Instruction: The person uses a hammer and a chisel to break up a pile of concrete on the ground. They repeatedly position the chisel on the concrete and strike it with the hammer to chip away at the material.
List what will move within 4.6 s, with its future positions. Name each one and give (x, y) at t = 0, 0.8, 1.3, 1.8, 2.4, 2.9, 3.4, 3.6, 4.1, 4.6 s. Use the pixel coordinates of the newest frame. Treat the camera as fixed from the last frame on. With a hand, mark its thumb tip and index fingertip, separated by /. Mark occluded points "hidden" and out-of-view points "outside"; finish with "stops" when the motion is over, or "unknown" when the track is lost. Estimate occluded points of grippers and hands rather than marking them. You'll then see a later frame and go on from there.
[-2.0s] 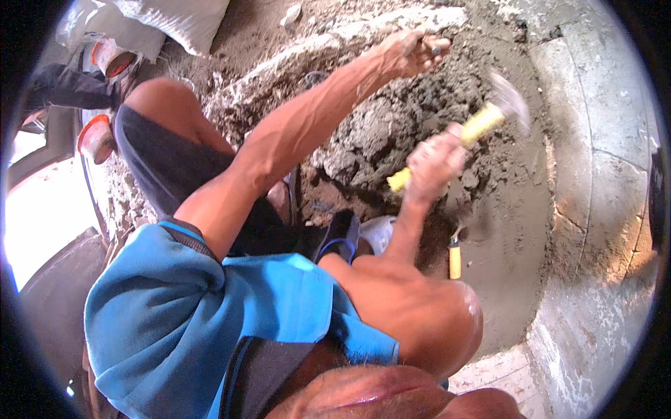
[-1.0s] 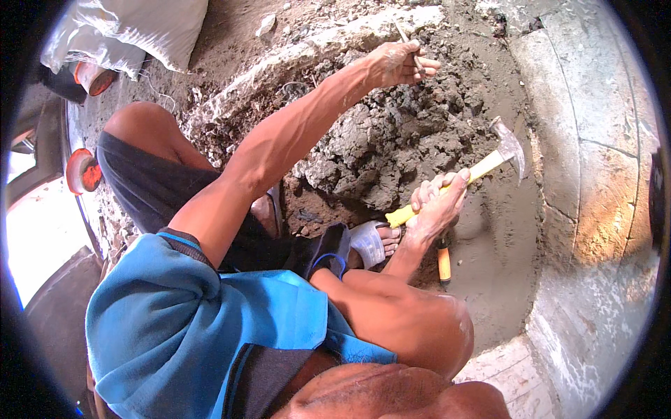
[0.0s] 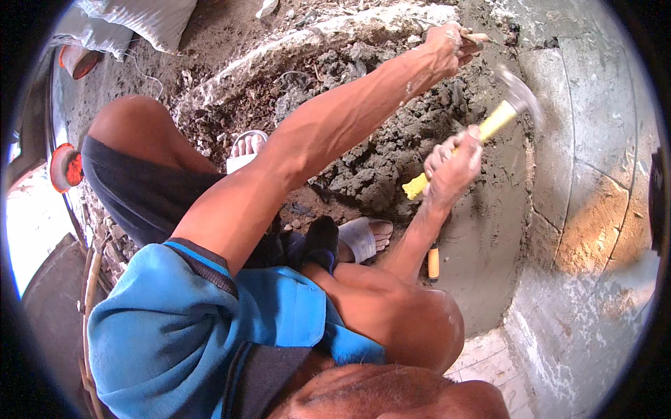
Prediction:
yellow-handled claw hammer: (477, 137) (570, 246) (565, 251) (466, 161) (457, 185) (449, 184) (437, 183) (449, 180) (466, 204) (448, 189)
thin metal chisel: (459, 35) (468, 35) (472, 40) (415, 47) (408, 68) (416, 70) (424, 64) (421, 64) (418, 64) (410, 61)
left hand: (459, 31)/(467, 35) (452, 26)/(463, 30) (458, 28)/(466, 33) (422, 56)/(427, 61) (418, 79)/(421, 81) (424, 75)/(426, 84) (431, 62)/(437, 74) (427, 61)/(434, 73) (427, 63)/(433, 73) (420, 66)/(424, 73)
right hand: (481, 131)/(459, 146) (589, 260)/(569, 225) (586, 260)/(560, 228) (473, 156)/(450, 167) (464, 186)/(439, 195) (455, 185)/(429, 193) (444, 187)/(423, 177) (449, 178)/(429, 177) (475, 197)/(454, 202) (456, 183)/(433, 191)

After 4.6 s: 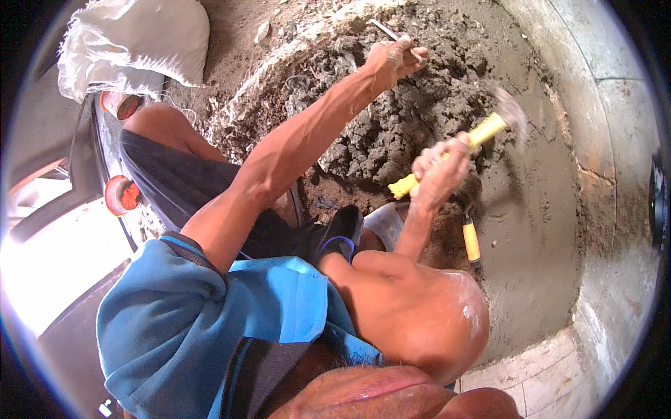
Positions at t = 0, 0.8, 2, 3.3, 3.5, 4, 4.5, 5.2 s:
yellow-handled claw hammer: (461, 147) (539, 192) (440, 104) (517, 101) hidden outside outside hidden
thin metal chisel: (397, 39) (405, 25) (411, 16) (382, 21) hidden hidden hidden hidden
left hand: (408, 40)/(415, 46) (393, 13)/(408, 19) (403, 7)/(413, 12) (378, 9)/(387, 13) outside outside outside outside
right hand: (467, 138)/(447, 153) (568, 190)/(521, 180) (422, 103)/(417, 121) (535, 93)/(511, 89) unknown

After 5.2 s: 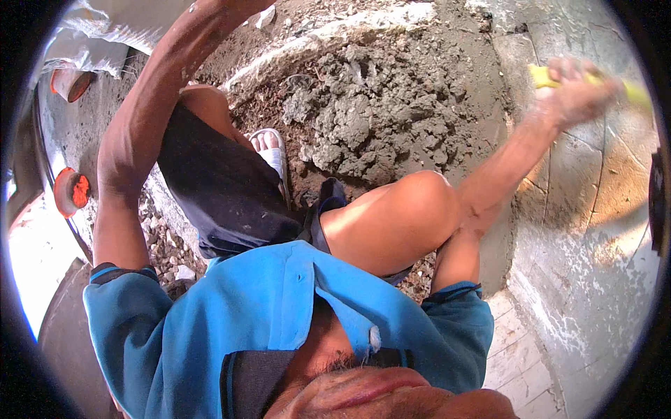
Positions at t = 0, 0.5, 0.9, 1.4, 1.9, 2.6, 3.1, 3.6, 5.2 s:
yellow-handled claw hammer: (598, 84) (550, 37) (407, 47) (409, 65) (582, 92) (360, 43) (363, 26) hidden (204, 142)
orange-handled trowel: (436, 204) (436, 204) (436, 204) (436, 204) (436, 204) (436, 204) (433, 199) (480, 205) (410, 110)
left hand: outside outside outside outside outside (368, 3)/(361, 7) outside outside (215, 91)/(216, 96)
right hand: (614, 86)/(586, 66) (561, 28)/(536, 26) (401, 53)/(400, 61) (404, 72)/(401, 79) (584, 85)/(568, 73) (382, 79)/(381, 50) (422, 209)/(436, 201) (478, 220)/(483, 220) (435, 131)/(433, 114)

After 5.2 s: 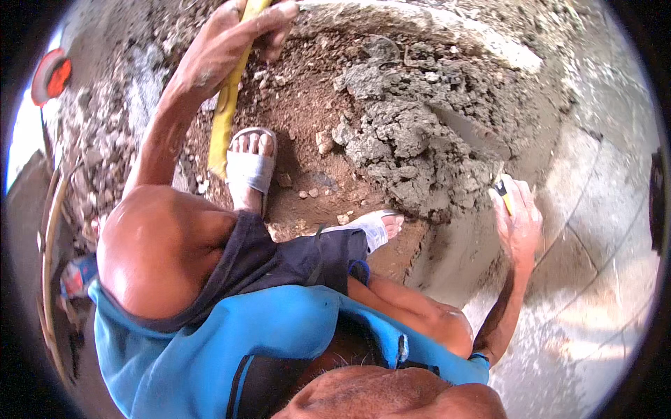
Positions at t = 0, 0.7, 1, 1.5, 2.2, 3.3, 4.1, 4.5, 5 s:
yellow-handled claw hammer: (235, 68) (280, 18) (200, 54) (271, 61) (271, 120) (363, 138) (447, 201) (430, 211) (433, 210)
thin metal chisel: hidden hidden hidden hidden hidden (539, 22) (433, 79) (450, 69) (454, 68)
orange-handled trowel: (489, 159) (460, 180) (460, 180) (456, 190) (455, 198) stops
left hand: (299, 1)/(287, 10) outside outside (282, 3)/(284, 25) (263, 97)/(255, 97) (534, 58)/(516, 75) (443, 77)/(438, 89) (460, 69)/(459, 85) (466, 67)/(468, 83)
right hand: (498, 193)/(506, 176) (408, 70)/(423, 62) (371, 33)/(382, 39) (451, 203)/(460, 209) (440, 237)/(450, 239) (361, 155)/(342, 168) (441, 199)/(412, 190) (417, 206)/(398, 200) (417, 204)/(401, 196)

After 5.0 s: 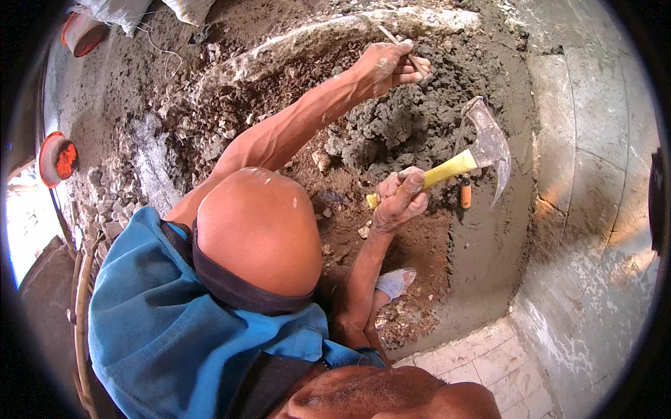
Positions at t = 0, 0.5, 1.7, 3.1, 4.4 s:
yellow-handled claw hammer: (437, 175) (524, 232) (497, 262) (522, 222) (429, 169)
thin metal chisel: (403, 49) (410, 39) (414, 46) (396, 39) (368, 74)
left hand: (411, 43)/(421, 57) (415, 32)/(428, 42) (410, 35)/(423, 43) (406, 35)/(415, 43) (371, 68)/(377, 82)
right hand: (419, 174)/(403, 177) (522, 231)/(502, 200) (520, 249)/(498, 218) (517, 228)/(493, 208) (427, 168)/(402, 176)

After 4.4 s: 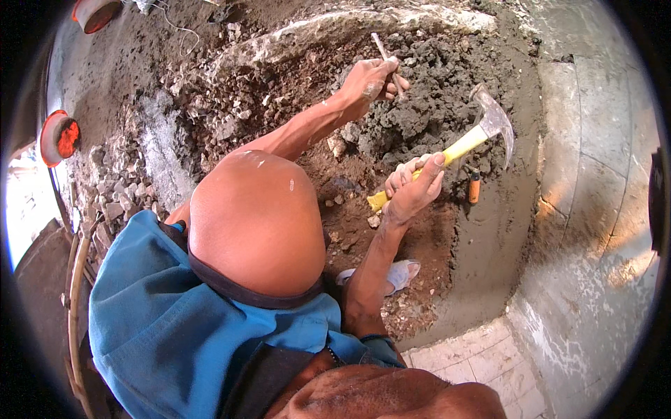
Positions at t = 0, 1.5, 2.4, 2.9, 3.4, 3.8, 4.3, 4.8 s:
yellow-handled claw hammer: (446, 159) (552, 307) (522, 204) (526, 202) (423, 152) (441, 157) (490, 235) (505, 239)
thin metal chisel: (389, 65) (392, 35) (393, 40) (391, 39) (366, 54) (347, 57) (388, 29) (370, 33)
left hand: (393, 59)/(397, 73) (391, 27)/(400, 35) (392, 32)/(401, 38) (387, 29)/(398, 35) (366, 51)/(376, 59) (354, 53)/(364, 61) (363, 20)/(387, 26) (365, 23)/(382, 29)
right hand: (444, 158)/(419, 165) (554, 278)/(522, 248) (508, 199)/(510, 180) (509, 195)/(495, 177) (411, 152)/(398, 154) (444, 152)/(419, 163) (478, 222)/(463, 185) (483, 181)/(485, 189)

